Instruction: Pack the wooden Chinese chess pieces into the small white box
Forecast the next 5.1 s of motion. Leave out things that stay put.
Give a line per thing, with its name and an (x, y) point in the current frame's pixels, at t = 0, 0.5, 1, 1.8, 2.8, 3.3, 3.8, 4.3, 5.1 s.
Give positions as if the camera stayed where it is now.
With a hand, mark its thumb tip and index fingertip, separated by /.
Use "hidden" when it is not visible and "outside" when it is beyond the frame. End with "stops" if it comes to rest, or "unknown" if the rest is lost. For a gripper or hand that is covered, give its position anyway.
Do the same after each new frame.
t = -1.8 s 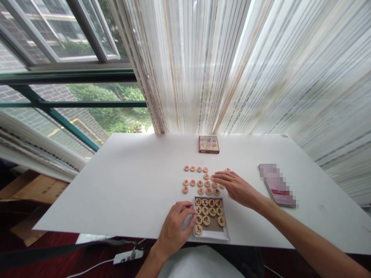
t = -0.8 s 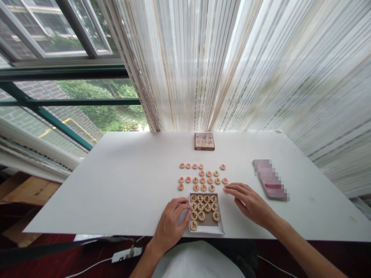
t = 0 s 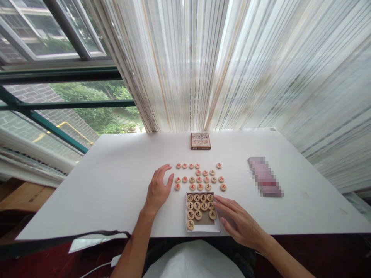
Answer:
round wooden chess piece with black character: (208, 188) (208, 188) (208, 188) (208, 188) (208, 188) (211, 188) (222, 194) (223, 196) (220, 203)
left hand: (173, 175)/(173, 168) (182, 166)/(184, 161) (188, 166)/(190, 163) (189, 172)/(190, 169) (207, 184)/(209, 185) (213, 190)/(212, 191) (220, 192)/(220, 193) (206, 183)/(205, 186) (187, 207)/(188, 206)
right hand: (224, 218)/(213, 203) (224, 217)/(214, 201) (226, 214)/(216, 202) (226, 213)/(216, 203) (227, 211)/(218, 202) (227, 210)/(219, 200) (231, 204)/(223, 196) (228, 205)/(221, 198) (224, 206)/(220, 201)

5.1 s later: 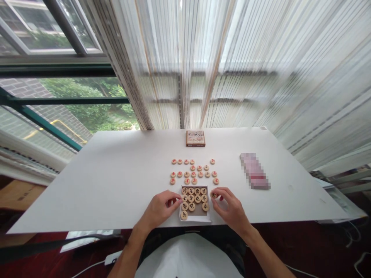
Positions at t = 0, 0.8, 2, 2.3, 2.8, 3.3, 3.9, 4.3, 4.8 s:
round wooden chess piece with black character: (212, 195) (200, 192) (191, 193) (186, 192) (190, 196) (191, 199) (185, 191) (182, 185) (186, 189)
left hand: (181, 199)/(182, 199) (186, 199)/(187, 197) (193, 198)/(194, 190) (188, 198)/(187, 188) (192, 202)/(194, 192) (194, 205)/(195, 197) (192, 199)/(192, 195) (180, 188)/(182, 182) (186, 191)/(188, 185)
right hand: (215, 198)/(211, 193) (202, 197)/(200, 188) (208, 199)/(205, 193) (216, 197)/(214, 191) (212, 197)/(210, 192) (207, 195)/(205, 189) (208, 198)/(204, 195) stops

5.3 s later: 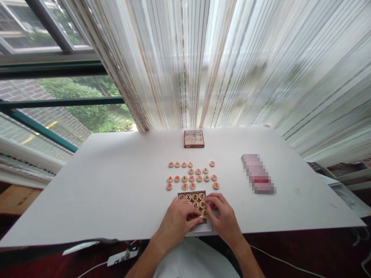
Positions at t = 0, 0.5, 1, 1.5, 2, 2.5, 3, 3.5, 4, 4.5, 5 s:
left hand: (202, 221)/(202, 217) (200, 216)/(200, 215) (200, 216)/(201, 213) (199, 214)/(200, 213) (197, 219)/(198, 212) (192, 220)/(189, 213) (184, 214)/(183, 203) (180, 214)/(178, 202) (183, 216)/(179, 202) stops
right hand: (208, 204)/(205, 203) (209, 205)/(205, 202) (208, 205)/(205, 203) (209, 204)/(205, 202) (208, 204)/(205, 202) (203, 217)/(202, 203) stops

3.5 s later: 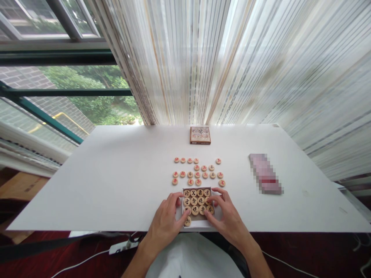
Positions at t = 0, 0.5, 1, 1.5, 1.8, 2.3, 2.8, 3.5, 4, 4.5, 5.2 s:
round wooden chess piece with black character: (212, 168) (212, 168) (212, 168) (212, 168) (212, 168) (211, 168) (209, 158) (207, 154) (207, 154) (224, 182) (202, 199)
left hand: (186, 209)/(184, 197) (188, 211)/(185, 197) (188, 210)/(185, 198) (189, 211)/(185, 198) (181, 199)/(179, 197) (180, 197)/(181, 200) (180, 198)/(182, 200) (179, 198)/(182, 200) (180, 198)/(182, 200) (180, 200)/(182, 201) (197, 205)/(201, 197)
right hand: (209, 210)/(209, 204) (209, 211)/(208, 204) (211, 212)/(209, 205) (208, 212)/(209, 204) (220, 194)/(216, 187) (213, 167)/(211, 167) (209, 160)/(207, 160) (206, 156)/(204, 155) (205, 155)/(205, 155) (226, 184)/(222, 177) (206, 199)/(199, 190)

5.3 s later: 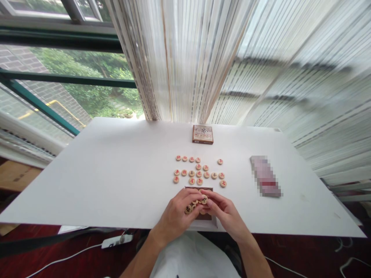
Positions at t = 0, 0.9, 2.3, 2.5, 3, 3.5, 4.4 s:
round wooden chess piece with black character: (204, 200) (200, 201) (214, 195) (213, 194) (213, 199) (203, 201) (203, 209)
left hand: (201, 206)/(206, 198) (202, 206)/(202, 197) (187, 213)/(190, 206) (188, 215)/(187, 206) (187, 214)/(188, 205) (193, 212)/(195, 204) (190, 209)/(192, 201)
right hand: (208, 200)/(200, 191) (205, 200)/(202, 198) (215, 199)/(214, 191) (215, 199)/(214, 191) (214, 203)/(214, 198) (208, 203)/(204, 198) (204, 210)/(202, 209)

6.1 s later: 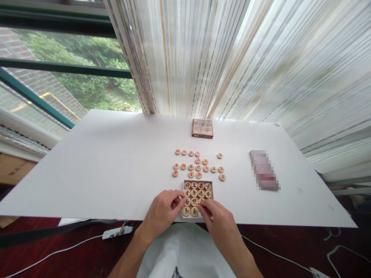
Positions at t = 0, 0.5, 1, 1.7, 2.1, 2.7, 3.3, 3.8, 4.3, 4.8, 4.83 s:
round wooden chess piece with black character: (191, 167) (191, 167) (190, 167) (190, 164) (199, 166) (211, 193) (207, 197) stops
left hand: (185, 199)/(186, 199) (190, 170)/(191, 168) (193, 166)/(193, 165) (193, 165)/(193, 162) (198, 171)/(200, 164) (209, 202)/(213, 192) (208, 203)/(211, 191) (208, 200)/(210, 192) (203, 192)/(204, 187) (206, 197)/(208, 191) (207, 197)/(208, 191)
right hand: (200, 205)/(199, 210) (223, 191)/(221, 194) (225, 189)/(223, 191) (226, 190)/(223, 192) (227, 190)/(224, 192) (214, 197)/(211, 193) (213, 197)/(209, 194) (211, 199)/(208, 194) stops

